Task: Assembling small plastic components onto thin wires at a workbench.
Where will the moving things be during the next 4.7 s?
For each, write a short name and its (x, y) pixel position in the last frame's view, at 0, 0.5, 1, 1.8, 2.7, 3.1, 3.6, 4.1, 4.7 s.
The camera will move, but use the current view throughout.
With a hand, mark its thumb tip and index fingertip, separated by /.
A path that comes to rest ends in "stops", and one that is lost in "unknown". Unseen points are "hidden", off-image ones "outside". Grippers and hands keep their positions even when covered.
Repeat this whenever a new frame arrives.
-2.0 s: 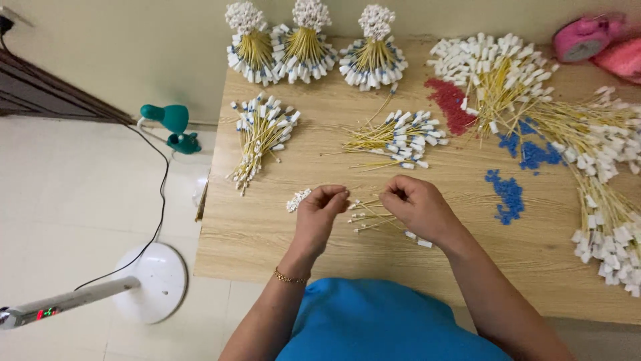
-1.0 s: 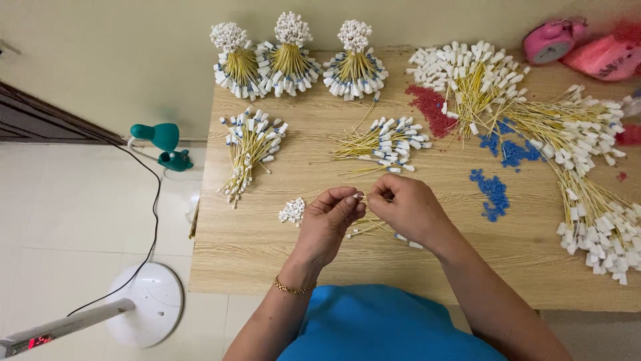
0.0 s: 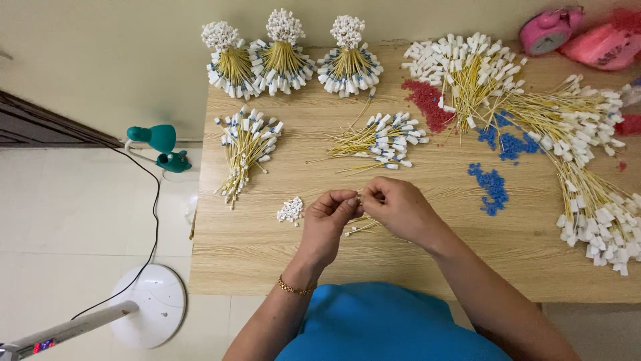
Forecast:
yellow wire with white plug: hidden (372, 164) (374, 157) (363, 173) (359, 183) (361, 186) (363, 212) (354, 211) (363, 187)
small white connector: (358, 200) (340, 209) hidden hidden hidden hidden hidden hidden hidden
small white connector: hidden hidden hidden hidden hidden hidden hidden (293, 216) (347, 185)
left hand: (351, 202)/(354, 196) (332, 216)/(332, 212) (344, 194)/(340, 181) (346, 184)/(345, 185) (348, 193)/(348, 186) (346, 189)/(347, 189) (300, 220)/(298, 217) (300, 219)/(297, 220) (338, 187)/(345, 178)
right hand: (363, 198)/(367, 203) (399, 177)/(405, 168) (400, 166)/(406, 158) (414, 171)/(418, 150) (361, 187)/(363, 184) (359, 193)/(361, 185) (365, 217)/(370, 216) (354, 212)/(355, 212) (366, 188)/(368, 192)

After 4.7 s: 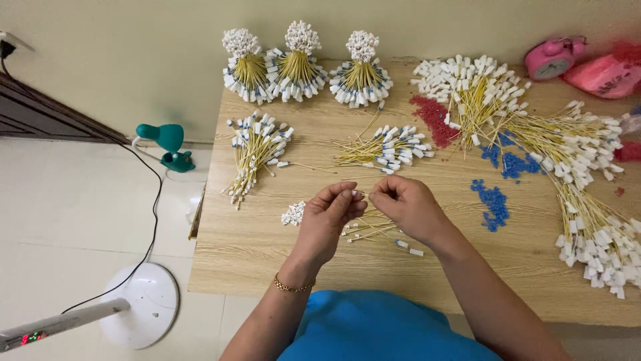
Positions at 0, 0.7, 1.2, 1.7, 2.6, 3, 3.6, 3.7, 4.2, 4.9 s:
yellow wire with white plug: (371, 196) (371, 198) (369, 198) (371, 197) (373, 198) (373, 198) (374, 198) (374, 198) (371, 202) (371, 222)
small white connector: (355, 193) (361, 198) (362, 197) (362, 196) (363, 197) (365, 198) (366, 198) (366, 197) (365, 201) (363, 222)
left hand: (346, 194)/(354, 186) (354, 197)/(360, 198) (356, 197)/(361, 199) (354, 198)/(360, 194) (355, 198)/(361, 193) (356, 199)/(362, 195) (359, 200)/(363, 195) (359, 198)/(364, 194) (358, 201)/(362, 197) (305, 182)/(304, 173)
right hand: (373, 196)/(375, 201) (374, 198)/(376, 200) (372, 200)/(375, 203) (373, 198)/(375, 203) (377, 200)/(380, 204) (378, 197)/(379, 203) (378, 199)/(381, 204) (378, 198)/(380, 206) (373, 202)/(375, 206) (371, 226)/(376, 226)

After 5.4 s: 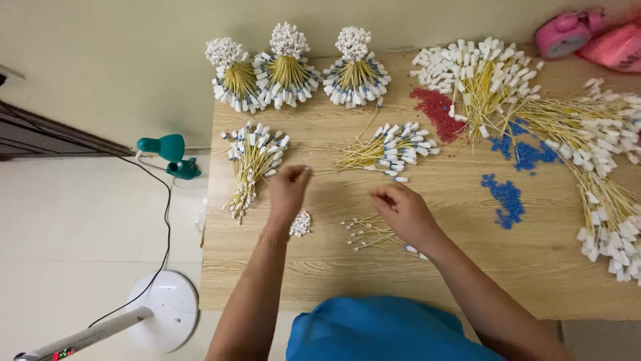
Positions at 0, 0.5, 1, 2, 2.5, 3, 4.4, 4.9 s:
yellow wire with white plug: (314, 173) (362, 179) (374, 202) (377, 203) (372, 204) (364, 205) (376, 221) (373, 198)
left hand: (309, 172)/(306, 172) (372, 204)/(363, 197) (364, 207)/(366, 203) (372, 206)/(371, 205) (350, 207)/(356, 202) (344, 204)/(347, 207) (332, 203)/(329, 198) (333, 194)/(335, 188)
right hand: (373, 202)/(373, 192) (364, 184)/(360, 187) (377, 206)/(378, 204) (382, 210)/(384, 204) (377, 210)/(380, 210) (362, 209)/(364, 207) (376, 222)/(380, 225) (374, 202)/(375, 207)

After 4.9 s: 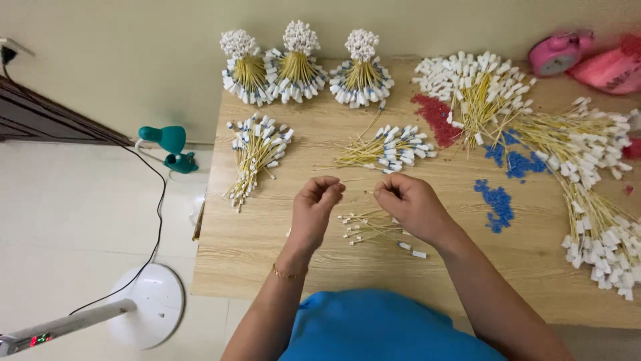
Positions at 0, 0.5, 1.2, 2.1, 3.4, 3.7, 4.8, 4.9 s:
yellow wire with white plug: (367, 171) hidden hidden hidden (366, 185) (372, 189) (372, 195) (371, 196)
small white connector: (340, 185) (356, 189) (359, 193) (364, 196) hidden hidden hidden hidden
left hand: (335, 188)/(337, 183) (346, 194)/(350, 184) (350, 197)/(354, 188) (356, 200)/(360, 192) (361, 199)/(354, 181) (373, 195)/(371, 192) (350, 196)/(355, 194) (350, 196)/(355, 197)
right hand: (376, 195)/(377, 200) (374, 197)/(376, 200) (374, 198)/(378, 197) (369, 201)/(374, 202) (385, 189)/(392, 182) (389, 195)/(395, 183) (373, 200)/(376, 201) (372, 201)/(375, 203)

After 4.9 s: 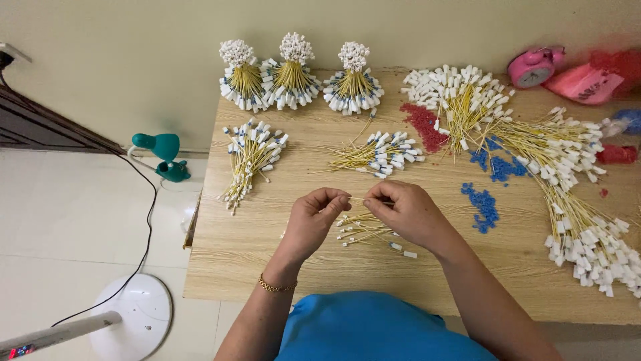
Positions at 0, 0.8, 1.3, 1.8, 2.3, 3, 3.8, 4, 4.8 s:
yellow wire with white plug: (365, 199) (361, 227) (366, 218) (366, 197) (360, 194) (359, 198) (359, 207) (358, 220) hidden
small white connector: hidden hidden hidden (328, 190) (347, 194) (350, 196) (355, 207) hidden hidden
left hand: (344, 199)/(349, 200) (310, 206)/(309, 205) (310, 207)/(309, 207) (323, 188)/(325, 185) (338, 197)/(344, 191) (339, 198)/(344, 192) (349, 209)/(353, 208) (342, 229)/(345, 229) (360, 196)/(357, 177)
right hand: (366, 203)/(369, 205) (361, 229)/(365, 231) (366, 220)/(368, 221) (366, 199)/(365, 203) (364, 197)/(364, 200) (362, 201)/(365, 203) (360, 207)/(363, 209) (363, 215)/(368, 219) (378, 194)/(382, 185)

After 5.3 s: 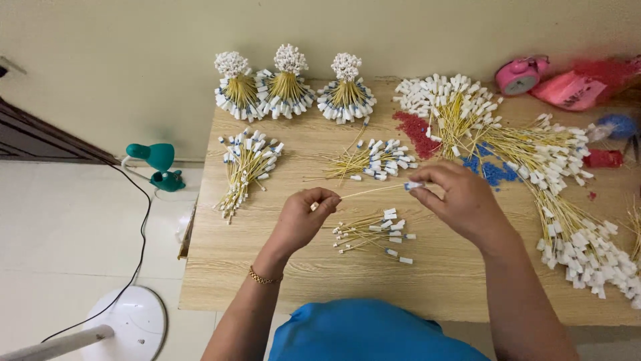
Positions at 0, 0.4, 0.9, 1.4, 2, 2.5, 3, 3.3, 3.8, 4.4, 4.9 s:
yellow wire with white plug: (376, 191) (356, 198) (359, 197) (357, 199) (362, 232) (367, 227) (362, 203) (359, 204) (360, 206) (360, 206) (359, 225)
small white connector: hidden hidden hidden hidden hidden hidden (340, 198) (346, 202) (349, 205) (353, 205) (351, 227)
left hand: (335, 201)/(338, 202) (345, 203)/(348, 204) (340, 199)/(344, 198) (338, 200)/(342, 199) (314, 229)/(315, 226) (317, 214)/(316, 213) (337, 202)/(339, 197) (340, 206)/(345, 199) (343, 208)/(349, 200) (346, 208)/(351, 201) (331, 213)/(329, 210)
right hand: (412, 193)/(413, 178) (354, 203)/(359, 200) (361, 198)/(363, 201) (359, 200)/(360, 204) (363, 239)/(366, 241) (367, 229)/(371, 233) (365, 206)/(366, 208) (362, 207)/(365, 210) (362, 207)/(366, 210) (362, 208)/(367, 209) (359, 227)/(362, 226)

